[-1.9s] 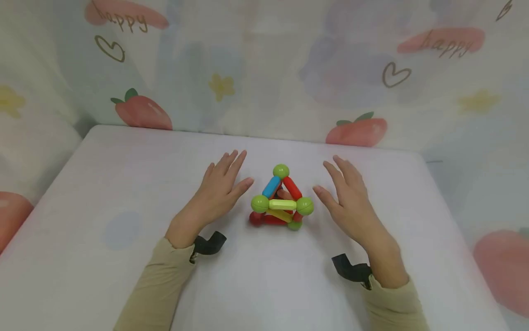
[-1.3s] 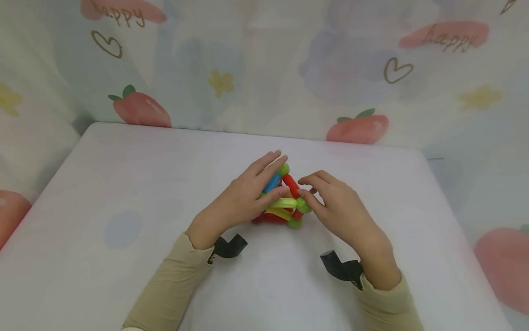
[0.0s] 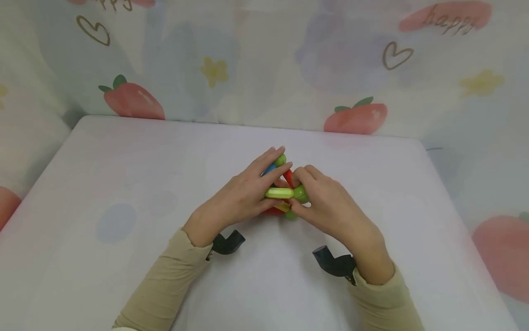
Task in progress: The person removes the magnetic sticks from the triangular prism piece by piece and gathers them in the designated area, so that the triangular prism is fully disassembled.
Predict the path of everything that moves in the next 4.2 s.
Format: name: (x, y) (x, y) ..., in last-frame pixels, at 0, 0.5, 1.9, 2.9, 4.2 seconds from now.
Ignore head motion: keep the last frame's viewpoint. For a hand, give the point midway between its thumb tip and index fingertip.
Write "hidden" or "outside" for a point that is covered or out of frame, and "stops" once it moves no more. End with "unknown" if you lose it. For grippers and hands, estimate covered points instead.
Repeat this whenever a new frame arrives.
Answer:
green magnetic ball: (301, 193) (306, 191) (320, 179) (327, 166) (327, 153)
right hand: (305, 194) (309, 191) (322, 181) (332, 166) (333, 154)

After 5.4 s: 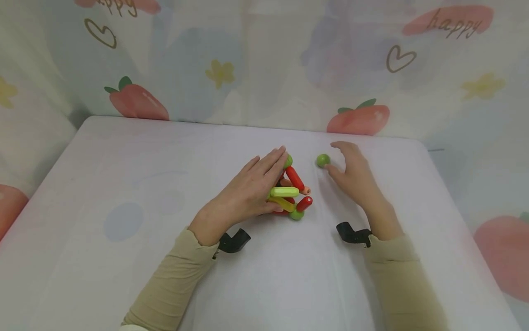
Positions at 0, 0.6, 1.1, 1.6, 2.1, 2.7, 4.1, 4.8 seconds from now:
short red magnetic stick: (295, 178) (295, 178) (294, 177) (293, 176) (300, 172) (305, 169) (328, 161) (320, 168)
right hand: (338, 156) (327, 164) (299, 175) (299, 173) (304, 170) (309, 168) (335, 163) (327, 169)

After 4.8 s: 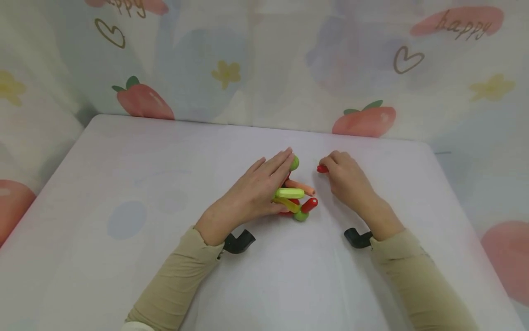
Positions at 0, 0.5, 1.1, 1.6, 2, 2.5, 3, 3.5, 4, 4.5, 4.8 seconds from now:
short red magnetic stick: (309, 205) (309, 205) (309, 205) (309, 205) (309, 205) (310, 204) (314, 204) (319, 210) (320, 212) (328, 198) (332, 191)
right hand: (332, 170) (330, 174) (335, 171) (338, 173) (325, 186) (314, 200) (322, 201) (324, 212) (323, 212) (331, 201) (335, 194)

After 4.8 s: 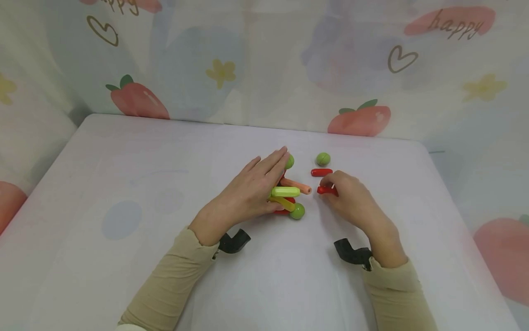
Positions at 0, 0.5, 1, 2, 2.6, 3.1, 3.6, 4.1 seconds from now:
short red magnetic stick: (327, 190) (330, 183) (327, 179) stops
right hand: (330, 193) (334, 184) (331, 179) (332, 179) (334, 177) (311, 182) (293, 196) (291, 196)

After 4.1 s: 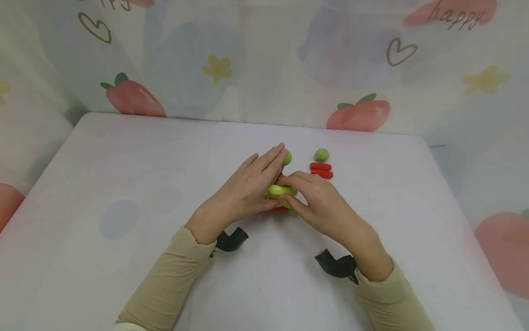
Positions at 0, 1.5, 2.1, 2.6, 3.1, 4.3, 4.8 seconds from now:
short lime green magnetic stick: (283, 190) (292, 188) (323, 170) (334, 170) (330, 173) (325, 178) (326, 179)
right hand: (288, 193) (299, 191) (327, 172) (336, 172) (333, 175) (336, 179) (338, 179)

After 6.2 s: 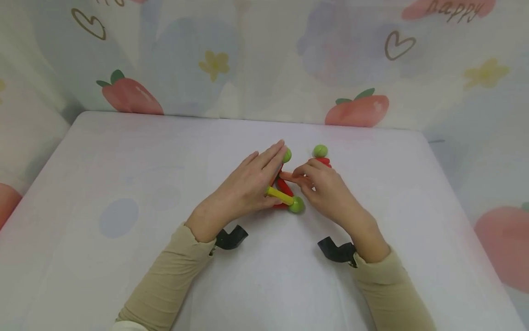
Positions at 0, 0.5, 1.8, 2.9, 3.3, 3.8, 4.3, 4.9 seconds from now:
long orange magnetic stick: (294, 178) (294, 181) (320, 174) (345, 162) (349, 162) (347, 163) (348, 164) hidden
right hand: (305, 182) (299, 185) (328, 176) (355, 165) (357, 163) (353, 165) (347, 160) (329, 165)

